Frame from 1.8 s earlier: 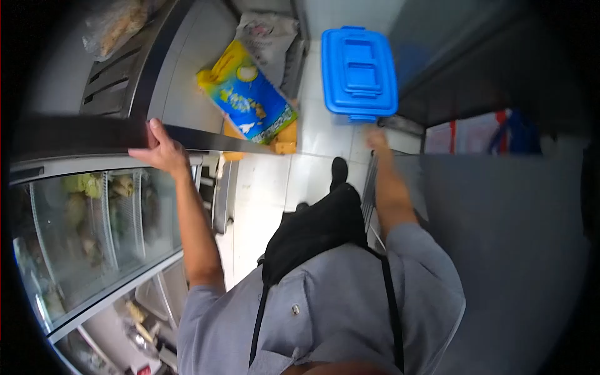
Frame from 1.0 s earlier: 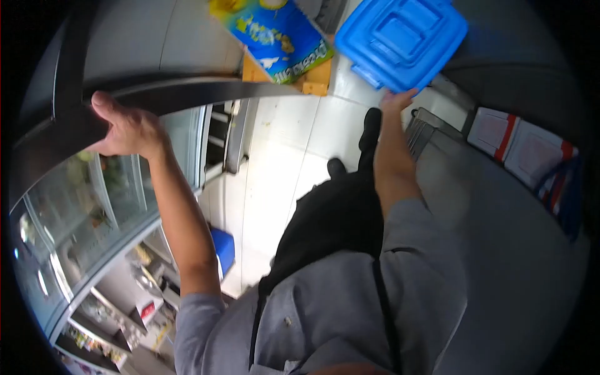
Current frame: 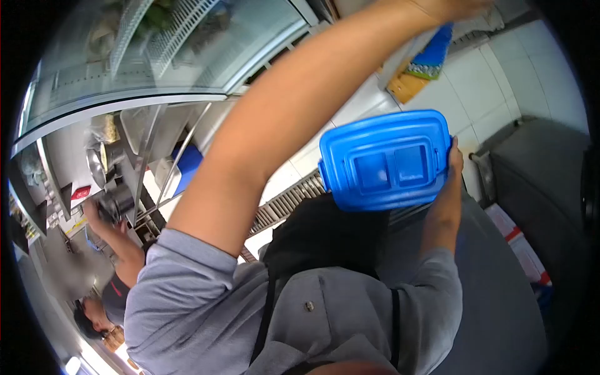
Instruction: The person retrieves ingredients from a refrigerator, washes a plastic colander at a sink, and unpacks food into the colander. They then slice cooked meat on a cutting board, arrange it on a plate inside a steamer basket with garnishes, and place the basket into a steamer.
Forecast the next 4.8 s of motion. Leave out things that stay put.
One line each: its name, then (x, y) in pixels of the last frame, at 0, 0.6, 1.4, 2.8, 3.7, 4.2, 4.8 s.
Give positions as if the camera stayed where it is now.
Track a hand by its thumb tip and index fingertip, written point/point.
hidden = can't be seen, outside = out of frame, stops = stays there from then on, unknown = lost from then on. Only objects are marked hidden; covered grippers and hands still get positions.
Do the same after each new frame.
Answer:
blue lidded storage bin: (386, 161) (353, 131) (359, 119) stops
right hand: (457, 134)/(448, 141) (408, 100)/(421, 101) (500, 115)/(502, 109) unknown

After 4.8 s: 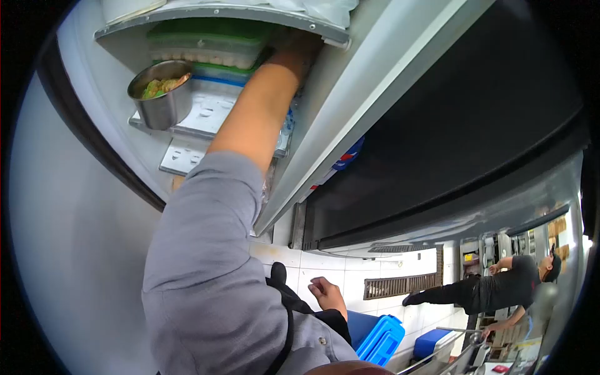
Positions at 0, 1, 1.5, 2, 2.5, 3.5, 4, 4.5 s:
white plastic bag of food: hidden (298, 68) (287, 79) (240, 93) (210, 178) (310, 270) (401, 306) (442, 312)
left hand: (337, 28)/(331, 12) (319, 29)/(316, 18) (305, 43)/(302, 37) (233, 103)/(211, 109) (226, 217)/(217, 209) (296, 250)/(305, 259) (394, 292)/(389, 306) (434, 304)/(425, 316)
right hand: (310, 286)/(313, 282) (329, 274)/(327, 271) (319, 270)/(319, 266) (267, 237)/(255, 223) (269, 210)/(244, 190) (329, 264)/(318, 261) (383, 332)/(372, 329) (326, 337)/(319, 333)

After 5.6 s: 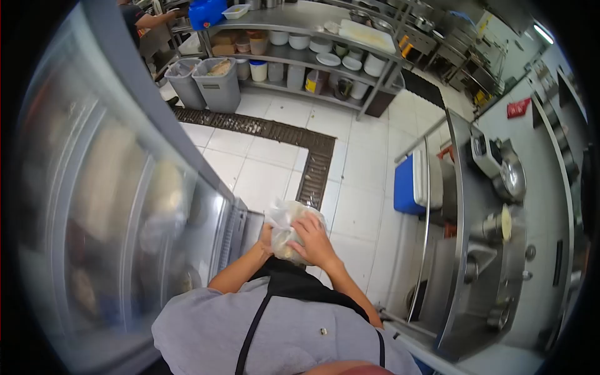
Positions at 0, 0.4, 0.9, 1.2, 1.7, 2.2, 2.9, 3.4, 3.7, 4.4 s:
white plastic bag of food: (292, 230) (312, 139) (321, 41) (335, 19) stops
white plastic colander: (236, 11) (236, 11) (236, 11) (236, 11) (244, 11) (255, 10) (255, 7) (257, 3) outside outside
yellow cooked meat: hidden (237, 9) (237, 9) (237, 9) (242, 11) (253, 12) (252, 12) (252, 13) (253, 6) (304, 13)
clear plastic wrap: hidden hidden hidden hidden (249, 2) (259, 3) (260, 3) (259, 2) outside (308, 7)
left hand: (276, 216)/(293, 210) (310, 109)/(312, 115) (254, 49)/(253, 53) (242, 19)/(239, 19) (250, 13)/(252, 12) (246, 13)/(246, 13) (231, 9)/(229, 8) (247, 9)/(247, 8) (248, 2)/(247, 3) (298, 9)/(298, 10)
right hand: (292, 239)/(295, 224) (322, 117)/(325, 120) (327, 23)/(328, 27) outside/(338, 4) (314, 9)/(318, 9) (264, 6)/(263, 5) (261, 10)/(261, 10) (262, 7)/(262, 7) outside (320, 8)/(319, 10)

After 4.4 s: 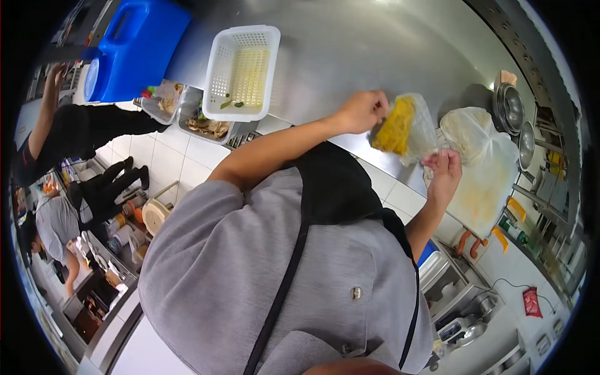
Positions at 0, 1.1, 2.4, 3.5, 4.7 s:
white plastic colander: (241, 73) (191, 195) (373, 330) (406, 363) (404, 371)
yellow cooked meat: (396, 126) (389, 144) (389, 144) hidden hidden
clear plastic wrap: (415, 127) (350, 160) hidden hidden hidden
left hand: (385, 108)/(384, 108) (187, 181)/(188, 175) (357, 279)/(359, 275) (414, 355)/(415, 354) (406, 363)/(408, 361)
right hand: (442, 150)/(438, 151) (223, 195)/(229, 184) (373, 327)/(380, 323) (394, 366)/(394, 364) (410, 361)/(410, 360)

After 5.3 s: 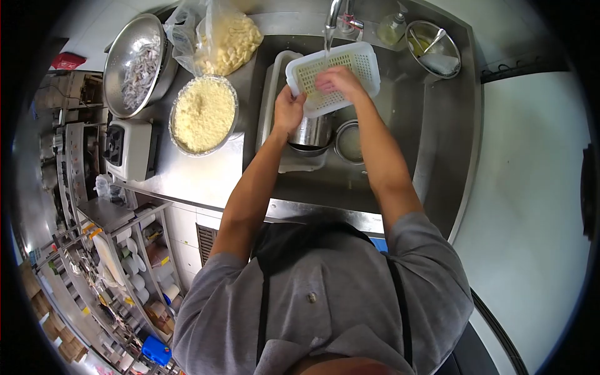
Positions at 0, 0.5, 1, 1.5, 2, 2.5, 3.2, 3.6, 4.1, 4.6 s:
white plastic colander: (333, 78) (326, 77) (331, 76) (350, 71) (339, 60) (318, 112) (261, 216) (280, 280) (176, 317) (155, 310)
faucet handle: (354, 23) (354, 23) (354, 23) (354, 23) (354, 23) (358, 27) (265, 72) hidden hidden hidden
left hand: (306, 92)/(305, 84) (301, 95)/(297, 85) (305, 89)/(302, 83) (326, 63)/(328, 59) (333, 85)/(325, 79) (298, 123)/(285, 100) (271, 201)/(259, 176) (223, 265)/(203, 253) (184, 290)/(182, 286) (163, 326)/(164, 324)
right hand: (320, 77)/(316, 77) (325, 114)/(307, 97) (339, 105)/(330, 91) (353, 78)/(350, 73) (331, 74)/(332, 69) (356, 40)/(361, 38) (295, 211)/(291, 198) (336, 224)/(331, 214) (194, 273)/(188, 266) (144, 306)/(143, 305)

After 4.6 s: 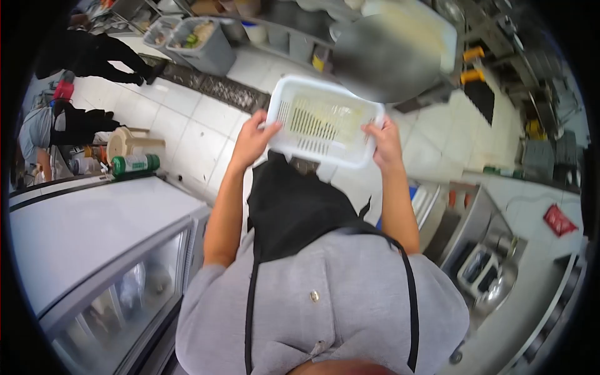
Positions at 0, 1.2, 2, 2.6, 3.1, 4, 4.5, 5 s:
white plastic colander: (324, 121) outside stops
left hand: (279, 124)/(277, 122) outside outside outside outside outside outside outside
right hand: (363, 127)/(363, 114) outside outside outside outside outside outside outside

